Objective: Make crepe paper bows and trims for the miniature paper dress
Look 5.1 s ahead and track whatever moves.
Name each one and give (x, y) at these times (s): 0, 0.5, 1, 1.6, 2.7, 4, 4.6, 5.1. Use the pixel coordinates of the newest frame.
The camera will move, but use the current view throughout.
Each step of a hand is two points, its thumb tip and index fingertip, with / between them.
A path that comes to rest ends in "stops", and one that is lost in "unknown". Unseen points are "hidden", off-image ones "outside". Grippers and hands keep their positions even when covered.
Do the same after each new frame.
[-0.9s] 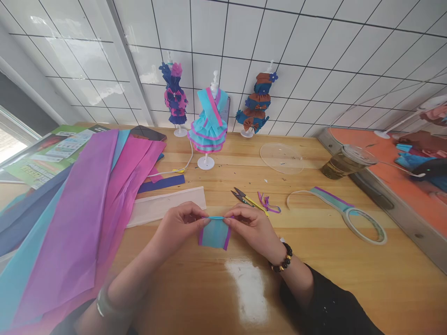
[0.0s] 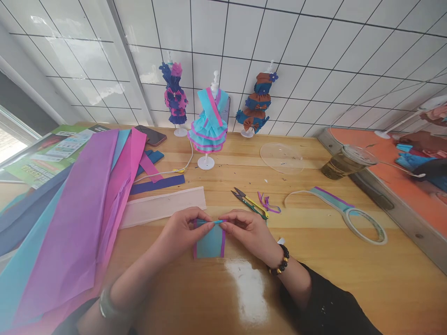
left hand: (213, 224)/(212, 228) (213, 223)/(212, 227) (213, 225)/(214, 217) (212, 222)/(210, 222) (203, 217)/(208, 217) (214, 224)/(213, 219) (209, 220)/(209, 215) (214, 223)/(215, 217)
right hand: (222, 225)/(217, 222) (222, 228)/(220, 202) (223, 224)/(221, 226) (223, 224)/(221, 224) (229, 222)/(223, 218) (220, 227)/(219, 221) (224, 222)/(224, 216) (220, 227)/(217, 221)

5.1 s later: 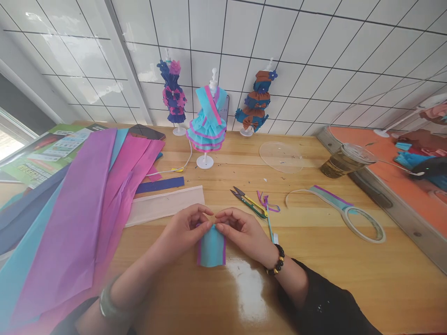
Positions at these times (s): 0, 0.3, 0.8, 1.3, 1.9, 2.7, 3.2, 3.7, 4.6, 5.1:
turquoise crepe paper strip with purple edges: (212, 246) (210, 243) (211, 243) (212, 249) (214, 240) (215, 234) (215, 233) (214, 238) (211, 233) (212, 233)
left hand: (213, 222)/(214, 217) (210, 220)/(210, 214) (209, 220)/(210, 215) (214, 224)/(214, 219) (208, 215)/(208, 216) (210, 224)/(215, 217) (208, 221)/(212, 221) (216, 229)/(219, 230) (211, 224)/(213, 227) (210, 224)/(212, 227)
right hand: (218, 227)/(216, 220) (221, 221)/(217, 217) (222, 221)/(220, 216) (216, 232)/(216, 231) (221, 227)/(219, 222) (222, 225)/(220, 218) (221, 223)/(219, 219) (218, 227)/(218, 228) stops

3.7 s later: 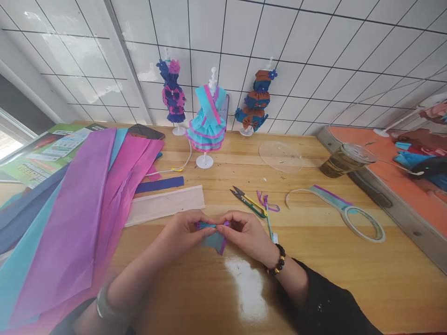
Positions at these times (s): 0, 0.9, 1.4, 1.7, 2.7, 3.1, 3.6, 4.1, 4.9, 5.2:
turquoise crepe paper strip with purple edges: (214, 237) (211, 233) (212, 232) (211, 229) (215, 228) stops
left hand: (215, 229)/(219, 230) (210, 224)/(212, 227) (210, 223)/(212, 227) (209, 222)/(211, 226) (210, 223)/(209, 221) (208, 221)/(210, 220) (212, 225)/(214, 218) (209, 221)/(213, 220) (205, 218)/(209, 217) (203, 219)/(208, 218)
right hand: (218, 227)/(217, 228) (220, 225)/(219, 225) (221, 226)/(219, 226) (220, 228)/(216, 213) (222, 223)/(218, 221) (221, 223)/(218, 222) (221, 223)/(218, 221) (222, 222)/(219, 221) (225, 221)/(221, 219) (226, 221)/(222, 219)

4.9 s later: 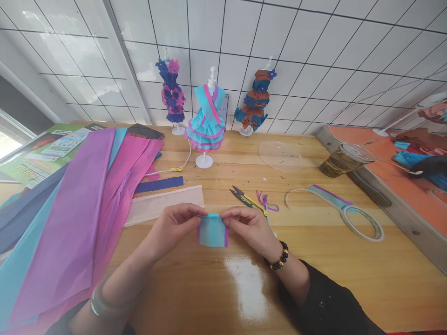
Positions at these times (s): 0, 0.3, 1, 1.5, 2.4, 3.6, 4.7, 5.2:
left hand: (204, 218)/(208, 217) (202, 219)/(207, 218) (207, 220)/(205, 215) (213, 227)/(218, 227) (209, 224)/(212, 231) (199, 216)/(210, 220) (206, 218)/(207, 217) (209, 225)/(211, 214)
right hand: (224, 221)/(220, 218) (225, 220)/(222, 218) (222, 221)/(223, 223) (222, 225)/(221, 211) (223, 221)/(222, 206) (225, 218)/(219, 222) (222, 219)/(221, 218) (220, 224)/(218, 227)

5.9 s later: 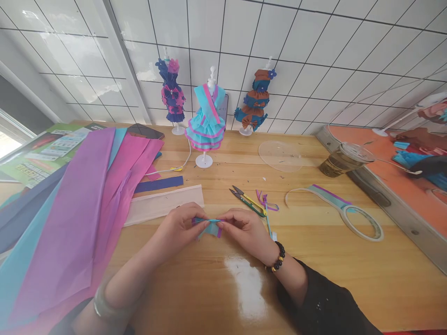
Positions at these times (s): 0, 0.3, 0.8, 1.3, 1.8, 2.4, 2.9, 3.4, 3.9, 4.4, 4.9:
left hand: (208, 222)/(210, 226) (208, 221)/(212, 223) (209, 226)/(215, 218) (207, 222)/(210, 209) (207, 221)/(208, 221) (206, 219)/(206, 218) (202, 216)/(204, 214) (200, 216)/(205, 213) (205, 217)/(203, 217) (203, 214)/(200, 214) (201, 215)/(207, 218)
right hand: (220, 223)/(214, 225) (220, 228)/(220, 194) (220, 222)/(215, 222) (221, 222)/(218, 224) (222, 222)/(215, 217) (222, 221)/(219, 219) (225, 219)/(220, 216) (229, 218)/(222, 216) (227, 216)/(222, 220) (226, 218)/(221, 213) (224, 219)/(218, 216)

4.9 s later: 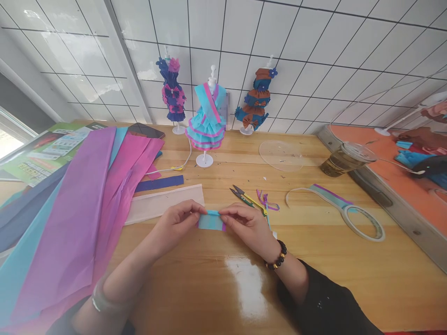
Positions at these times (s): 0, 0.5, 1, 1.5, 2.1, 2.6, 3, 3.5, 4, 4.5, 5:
left hand: (201, 214)/(208, 217) (205, 216)/(207, 210) (204, 214)/(209, 210) (204, 214)/(208, 213) (208, 221)/(212, 222) (209, 226)/(214, 228) (209, 223)/(209, 216) (207, 220)/(209, 216) (204, 221)/(206, 220) (203, 219)/(206, 219) (201, 216)/(204, 214)
right hand: (224, 218)/(218, 215) (224, 219)/(220, 212) (226, 216)/(220, 211) (227, 215)/(221, 216) (222, 222)/(214, 215) (218, 228)/(213, 226) (221, 221)/(218, 225) (222, 219)/(220, 223) (222, 222)/(217, 213) (223, 219)/(220, 218) (227, 219)/(220, 214)

